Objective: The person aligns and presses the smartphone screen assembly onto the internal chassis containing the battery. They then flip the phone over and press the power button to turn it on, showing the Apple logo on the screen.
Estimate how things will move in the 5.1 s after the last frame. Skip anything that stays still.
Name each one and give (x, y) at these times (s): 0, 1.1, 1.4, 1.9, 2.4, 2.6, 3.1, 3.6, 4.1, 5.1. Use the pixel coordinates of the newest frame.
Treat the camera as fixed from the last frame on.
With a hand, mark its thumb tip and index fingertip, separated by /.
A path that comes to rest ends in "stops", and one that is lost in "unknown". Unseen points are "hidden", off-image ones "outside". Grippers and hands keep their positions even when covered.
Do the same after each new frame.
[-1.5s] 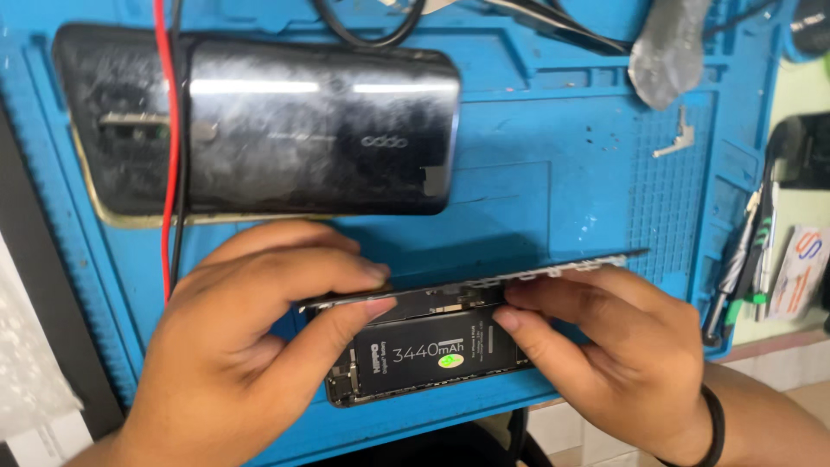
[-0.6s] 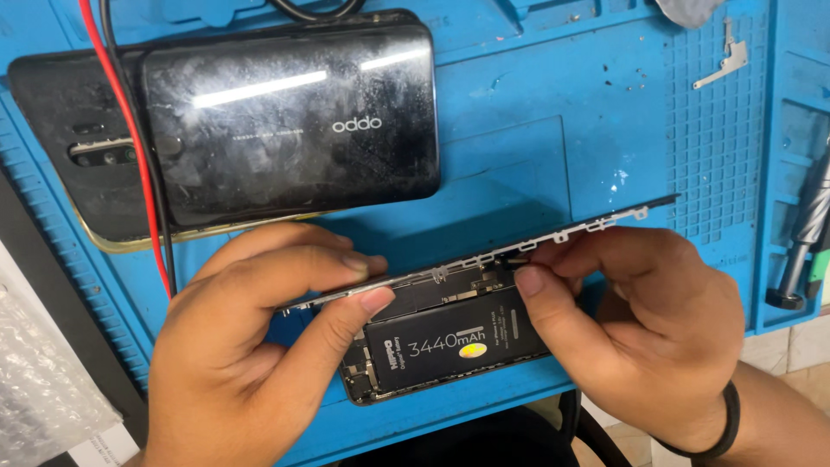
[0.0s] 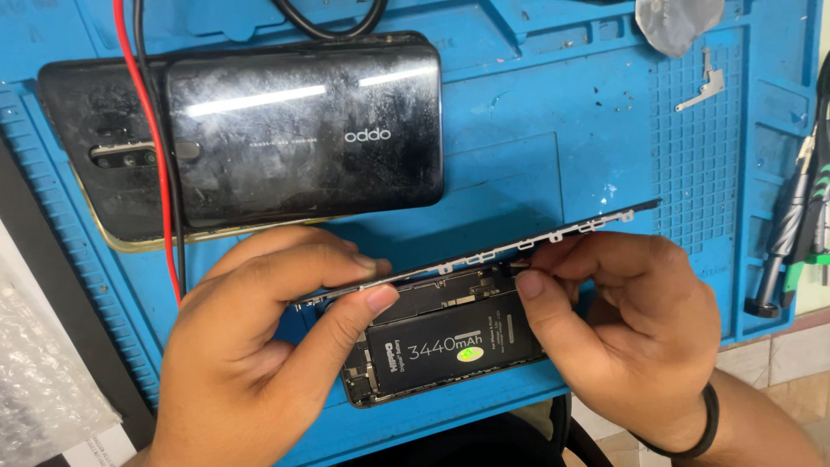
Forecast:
black smartphone screen assembly: (477, 257) (444, 250) (463, 248) (469, 237) (471, 257) (468, 258) (452, 234) (458, 240) (456, 242) (459, 250)
left hand: (387, 303)/(361, 265) (379, 291)/(366, 257) (385, 288)/(379, 262) (379, 287)/(369, 259) (382, 295)/(385, 269) (385, 300)/(387, 268) (379, 277)/(372, 248) (383, 281)/(381, 256) (375, 289)/(378, 263) (380, 294)/(383, 263)
right hand: (531, 276)/(578, 258) (556, 352)/(558, 330) (580, 339)/(579, 322) (572, 347)/(584, 327) (562, 337)/(552, 319) (562, 335)/(555, 321) (561, 321)/(558, 316) (562, 333)/(552, 308) (570, 335)/(574, 327) (562, 302)/(544, 287)

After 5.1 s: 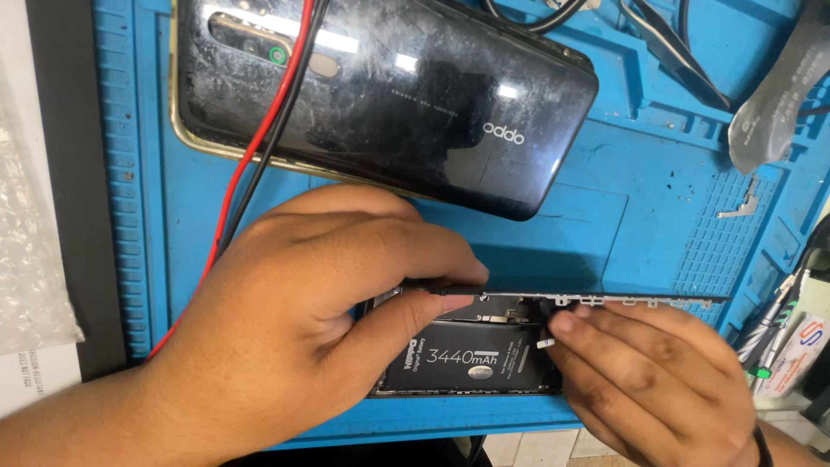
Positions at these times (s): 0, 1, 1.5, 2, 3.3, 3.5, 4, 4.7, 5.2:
black smartphone screen assembly: (555, 296) (544, 300) (543, 303) (537, 307) (528, 323) stops
left hand: (450, 309)/(467, 280) (447, 308)/(467, 282) (449, 305)/(463, 283) (449, 306)/(465, 287) (446, 316)/(462, 294) (445, 322)/(461, 300) (441, 325)/(461, 305) (434, 326)/(454, 308) (431, 330)/(453, 304)
right hand: (560, 356)/(554, 340) (540, 386)/(538, 356) (524, 371)/(535, 342) (522, 373)/(531, 346) (513, 369)/(521, 329) (509, 371)/(522, 330) (526, 355)/(530, 328) stops

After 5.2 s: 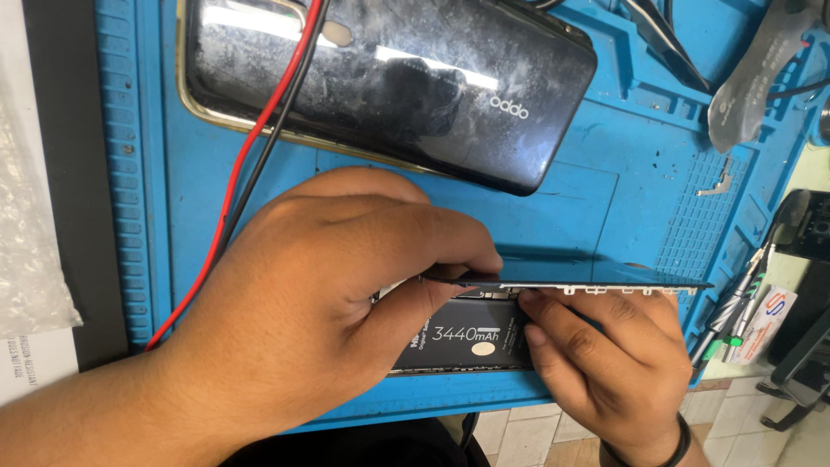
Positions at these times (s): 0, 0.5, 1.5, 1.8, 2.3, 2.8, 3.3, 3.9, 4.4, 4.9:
black smartphone screen assembly: (550, 278) (551, 276) (557, 282) (556, 277) (557, 283) (563, 293) (553, 292) stops
left hand: (459, 292)/(482, 263) (455, 290)/(479, 264) (466, 290)/(488, 266) (469, 289)/(487, 265) (471, 291)/(484, 267) (479, 297)/(480, 268) (476, 298)/(486, 270) (479, 301)/(484, 272) (477, 295)/(484, 268) (484, 299)/(484, 264)
right hand: (532, 325)/(534, 300) (534, 324)/(533, 299) (529, 324)/(529, 301) (528, 323)/(528, 301) (530, 320)/(530, 303) (533, 324)/(531, 308) (529, 328)/(531, 306) (503, 339)/(520, 299) (489, 367)/(524, 298) (501, 385)/(542, 299)

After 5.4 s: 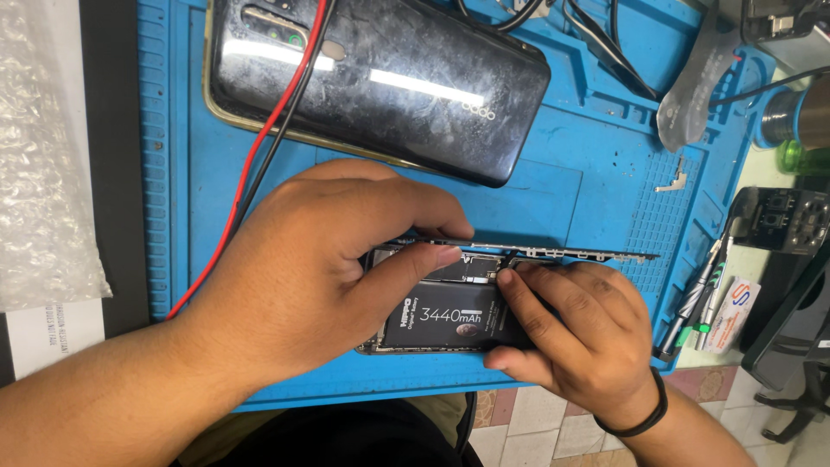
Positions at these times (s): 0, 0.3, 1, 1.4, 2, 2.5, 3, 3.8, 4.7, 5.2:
black smartphone screen assembly: (516, 249) (516, 249) (511, 251) (506, 253) (506, 252) (510, 257) (509, 256) (506, 256) (503, 260) (508, 270)
left hand: (452, 257)/(455, 233) (454, 258)/(457, 230) (453, 262)/(459, 226) (450, 259)/(450, 231) (451, 259)/(453, 232) (447, 264)/(449, 233) (450, 265)/(452, 234) (450, 266)/(456, 231) (449, 267)/(451, 240) (445, 276)/(446, 239)
right hand: (478, 357)/(506, 276) (484, 352)/(511, 276) (490, 351)/(512, 279) (491, 335)/(503, 280) (473, 349)/(502, 279) (453, 368)/(499, 280) (469, 372)/(505, 287) (467, 370)/(500, 289) (473, 360)/(495, 282) (487, 357)/(507, 295)

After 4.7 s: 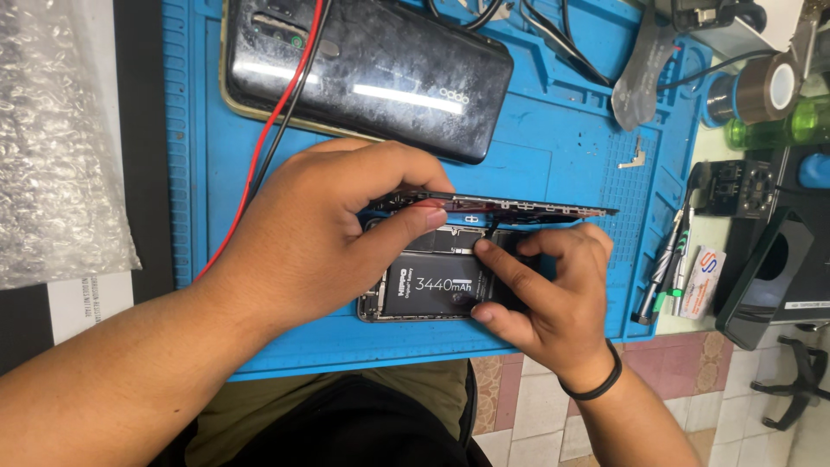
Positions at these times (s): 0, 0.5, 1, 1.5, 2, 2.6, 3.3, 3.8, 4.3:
black smartphone screen assembly: (488, 206) (493, 216) (484, 237) (473, 279) (478, 298) (489, 313) (481, 308) (487, 268) (479, 277)
left hand: (442, 216)/(442, 192) (439, 224)/(438, 193) (425, 250)/(425, 221) (420, 357)/(415, 313) (420, 367)/(503, 267) (427, 368)/(514, 243) (421, 361)/(478, 250) (432, 321)/(474, 218) (426, 332)/(463, 236)
right hand: (469, 316)/(484, 246) (482, 316)/(496, 257) (573, 247)/(594, 233) (540, 308)/(564, 297) (532, 341)/(555, 319) (549, 335)/(577, 310) (546, 327)/(579, 306) (539, 294)/(576, 267) (537, 296)/(571, 270)

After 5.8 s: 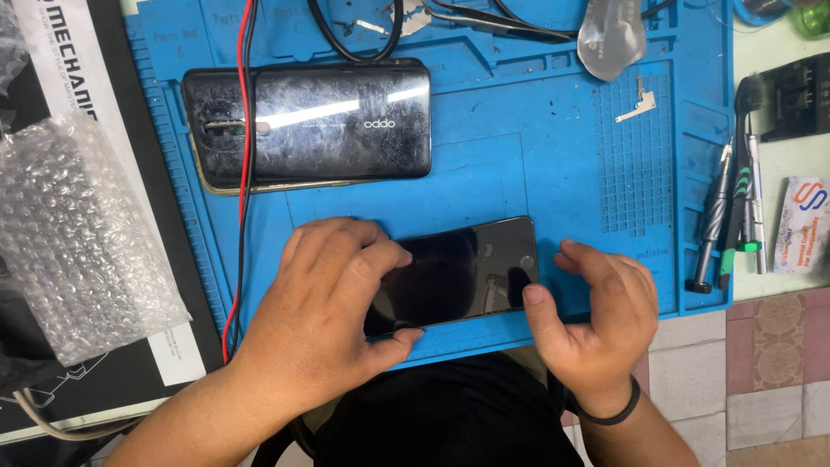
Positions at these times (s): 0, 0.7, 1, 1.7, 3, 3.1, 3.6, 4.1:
black smartphone screen assembly: (444, 276) (444, 273) (446, 274) (445, 273) (424, 279) (423, 279) (427, 277) (433, 281)
left hand: (419, 336)/(403, 249) (414, 333)/(398, 248) (417, 336)/(399, 253) (415, 337)/(398, 257) (365, 348)/(377, 269) (363, 346)/(375, 267) (363, 343)/(381, 257) (389, 363)/(376, 255)
right hand: (528, 280)/(568, 247) (525, 282)/(566, 246) (523, 282)/(566, 246) (520, 281)/(564, 246) (503, 325)/(506, 210) (505, 325)/(512, 210) (499, 323)/(513, 219) (510, 313)/(537, 209)

